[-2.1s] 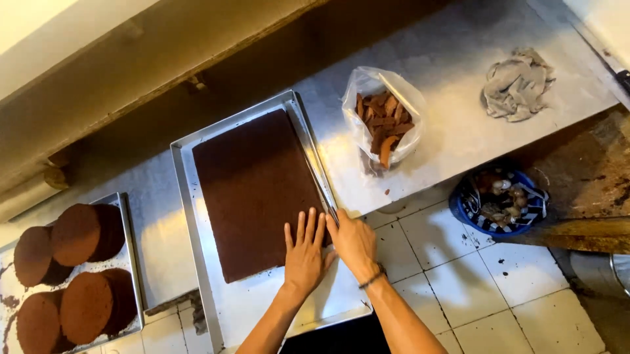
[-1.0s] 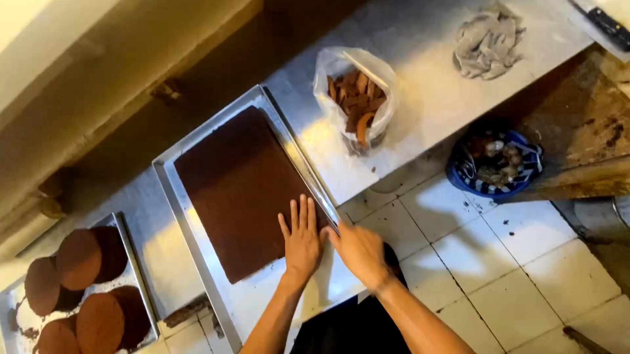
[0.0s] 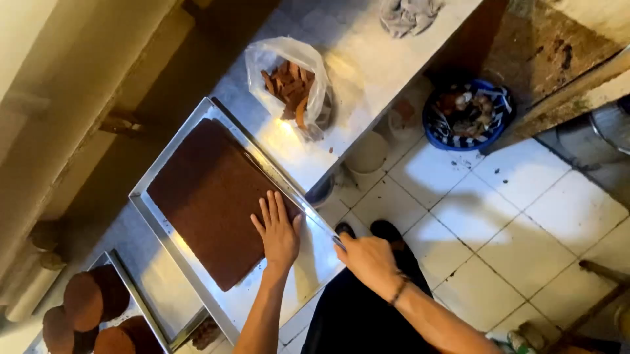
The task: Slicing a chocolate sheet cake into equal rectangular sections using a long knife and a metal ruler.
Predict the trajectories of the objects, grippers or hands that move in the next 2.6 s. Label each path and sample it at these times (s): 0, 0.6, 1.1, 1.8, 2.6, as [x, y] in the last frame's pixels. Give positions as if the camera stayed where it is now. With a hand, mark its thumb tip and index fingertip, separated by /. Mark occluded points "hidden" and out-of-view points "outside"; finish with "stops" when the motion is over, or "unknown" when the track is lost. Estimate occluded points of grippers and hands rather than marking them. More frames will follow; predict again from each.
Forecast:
long knife with black handle: [310, 211] [377, 289] [365, 230] [232, 193] [212, 184]
left hand: [299, 215]/[275, 194] [294, 214]/[270, 192] [287, 220]/[261, 200] [255, 252]/[244, 238] [264, 247]/[252, 229]
right hand: [337, 252]/[349, 250] [398, 320]/[410, 312] [388, 274]/[396, 267] [264, 239]/[277, 234] [234, 214]/[247, 212]

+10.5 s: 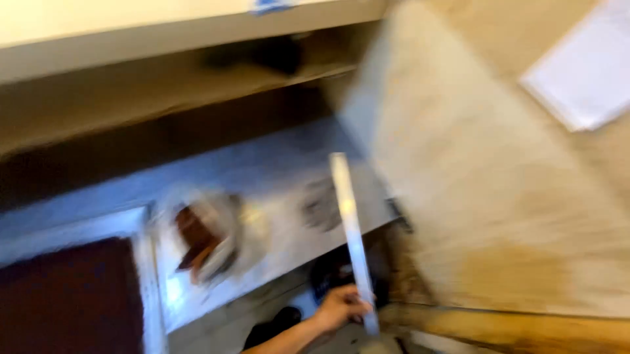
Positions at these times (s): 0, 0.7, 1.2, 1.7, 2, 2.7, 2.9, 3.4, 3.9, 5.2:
long knife with black handle: hidden hidden hidden [262, 252] [247, 281] [220, 286] [238, 263] [250, 263] [236, 265] [239, 245]
metal ruler: [354, 241] [236, 340] outside outside outside outside outside outside outside outside
metal sheet cake tray: [74, 290] [74, 290] [74, 290] [89, 310] [86, 311] [12, 321] stops
rectangular chocolate sheet cake: [69, 303] [69, 303] [69, 303] [98, 313] [103, 316] [28, 336] stops
left hand: [368, 307]/[370, 299] outside outside outside outside outside outside outside outside outside

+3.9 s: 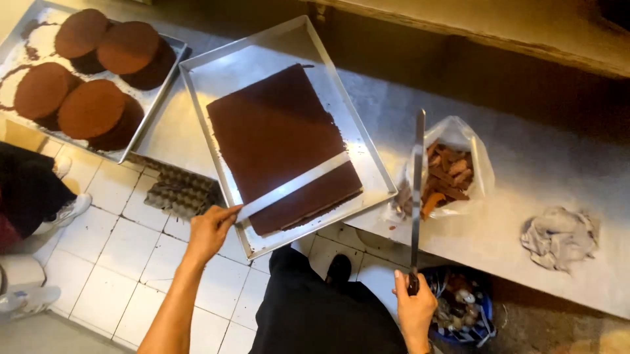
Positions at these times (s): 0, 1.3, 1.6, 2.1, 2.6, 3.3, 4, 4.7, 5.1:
long knife with black handle: [416, 202] [411, 185] [387, 192] [352, 241] [350, 247] [347, 247] [351, 252] [355, 244] [358, 244]
metal ruler: [271, 197] [274, 190] [271, 188] [271, 185] [271, 185] [271, 184] [227, 217] [228, 233] [230, 233]
left hand: [235, 217]/[240, 205] [239, 213]/[238, 198] [241, 213]/[237, 200] [237, 212]/[236, 197] [237, 212]/[235, 197] [238, 211]/[236, 196] [192, 250]/[183, 232] [200, 259]/[195, 247] [201, 259]/[195, 246]
right hand: [399, 273]/[403, 281] [407, 267]/[410, 268] [395, 271]/[393, 276] [385, 309]/[392, 305] [384, 319]/[393, 308] [376, 318]/[385, 318] [375, 316]/[383, 314] [379, 314]/[388, 310] [383, 315]/[390, 310]

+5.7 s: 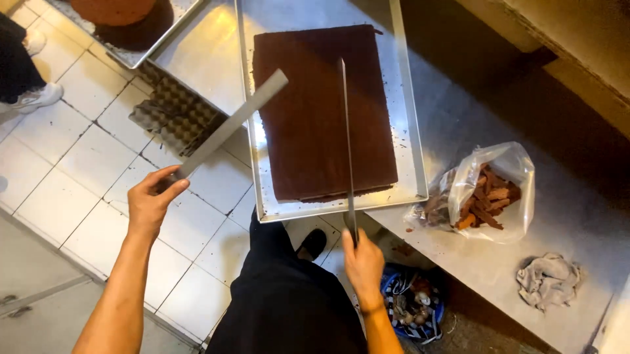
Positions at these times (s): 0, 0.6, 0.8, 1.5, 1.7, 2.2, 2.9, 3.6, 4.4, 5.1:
long knife with black handle: [349, 152] [336, 134] [333, 134] [330, 141] [330, 142] [332, 145] [330, 143] [329, 142] [329, 119] [327, 119]
metal ruler: [219, 136] [215, 143] [216, 141] [219, 85] [223, 78] [224, 77] [223, 76] [203, 48] [245, 113] [271, 138]
left hand: [186, 184]/[179, 169] [184, 187]/[177, 175] [185, 184]/[179, 172] [188, 105]/[178, 85] [196, 91]/[190, 75] [198, 88]/[194, 73] [198, 88]/[194, 73] [192, 106]/[192, 100] [236, 166]/[242, 163] [278, 187]/[290, 199]
right hand: [347, 233]/[350, 240] [338, 205]/[343, 215] [336, 204]/[343, 214] [333, 204]/[341, 214] [332, 204]/[340, 216] [331, 207]/[338, 217] [329, 204]/[336, 215] [331, 207]/[342, 213] [330, 175]/[338, 189] [329, 171]/[338, 186]

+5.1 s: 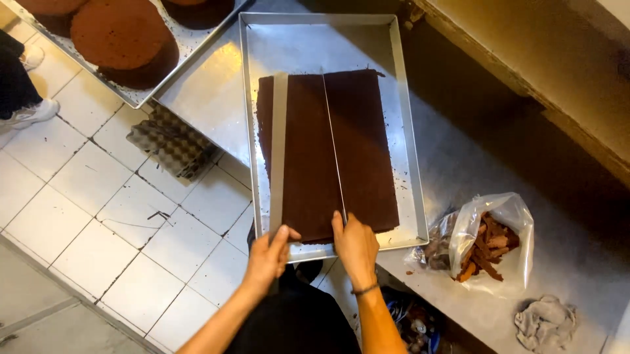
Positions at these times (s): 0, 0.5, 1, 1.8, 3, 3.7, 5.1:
long knife with black handle: [335, 157] [335, 152] [335, 181] [342, 228] [399, 315] [423, 228] [336, 167]
metal ruler: [278, 177] [301, 196] [306, 196] [309, 193] [274, 180] [244, 208] [167, 136]
rectangular chocolate sheet cake: [328, 155] [328, 155] [328, 155] [328, 155] [328, 155] [322, 152] [287, 129]
left hand: [284, 229]/[296, 240] [305, 244]/[318, 254] [310, 242]/[322, 252] [312, 243]/[323, 249] [290, 247]/[294, 248] [246, 228]/[240, 212] [142, 156]/[141, 134]
right hand: [336, 212]/[344, 225] [335, 204]/[344, 218] [337, 223]/[346, 234] [345, 275]/[354, 284] outside [400, 299]/[401, 298] [327, 243]/[333, 245]

